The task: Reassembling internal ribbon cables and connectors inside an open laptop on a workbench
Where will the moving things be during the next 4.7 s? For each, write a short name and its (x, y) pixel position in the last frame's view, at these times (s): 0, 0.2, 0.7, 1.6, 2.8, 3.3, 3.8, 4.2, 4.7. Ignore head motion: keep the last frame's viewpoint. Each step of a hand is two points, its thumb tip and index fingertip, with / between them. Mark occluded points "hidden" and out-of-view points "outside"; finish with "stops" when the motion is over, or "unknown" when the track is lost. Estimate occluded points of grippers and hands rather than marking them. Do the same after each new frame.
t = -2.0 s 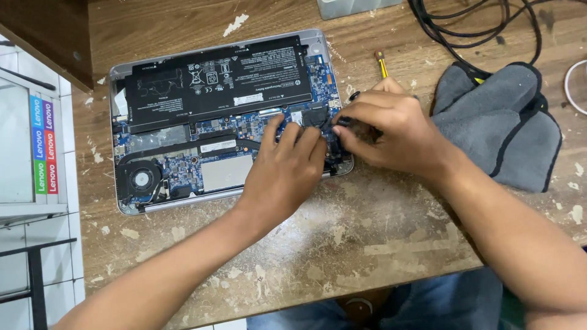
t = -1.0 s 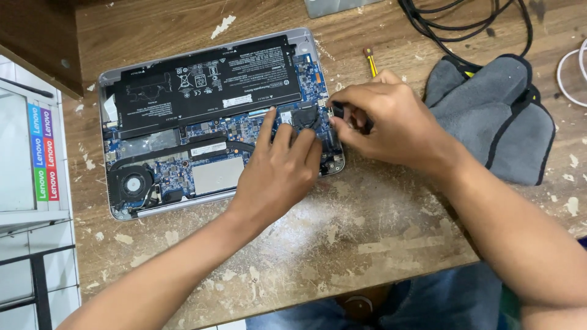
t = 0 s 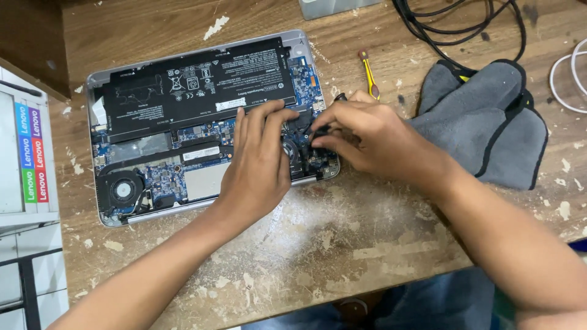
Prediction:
black laptop cable with connector: (314, 136) (305, 146) (304, 146) (306, 155) (317, 163) (316, 163) (312, 155) stops
left hand: (271, 155)/(294, 117) (270, 155)/(295, 116) (276, 162)/(297, 123) (287, 175)/(306, 138) unknown
right hand: (317, 149)/(315, 129) (309, 155)/(310, 142) (309, 152)/(311, 141) (314, 163)/(317, 157) (323, 170)/(326, 166) (324, 169)/(327, 166) (323, 158)/(324, 157) (321, 158)/(331, 152) (321, 154)/(327, 152)

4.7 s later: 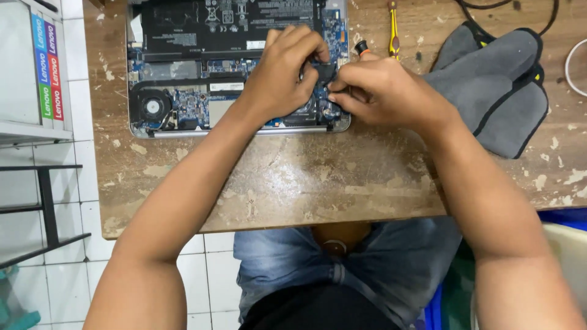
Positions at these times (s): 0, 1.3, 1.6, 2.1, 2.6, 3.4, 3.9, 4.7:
black laptop cable with connector: (327, 92) (319, 96) (317, 83) (320, 80) (315, 90) stops
left hand: (309, 67)/(320, 64) (306, 55)/(319, 56) (304, 51)/(319, 52) (307, 56)/(320, 58) stops
right hand: (333, 96)/(339, 94) (327, 103)/(329, 93) (329, 94)/(329, 87) (327, 84)/(328, 77) (326, 104)/(323, 95) (330, 92)/(329, 89) (332, 92)/(331, 88) (328, 104)/(331, 96)

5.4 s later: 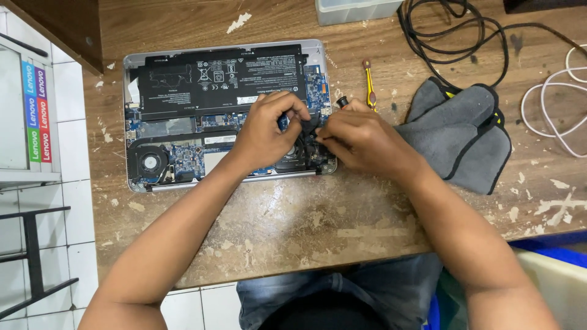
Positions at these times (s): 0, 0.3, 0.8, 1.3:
right hand: (320, 140)/(326, 140) (320, 158)/(320, 154) (321, 159)/(322, 152) (322, 159)/(327, 155)

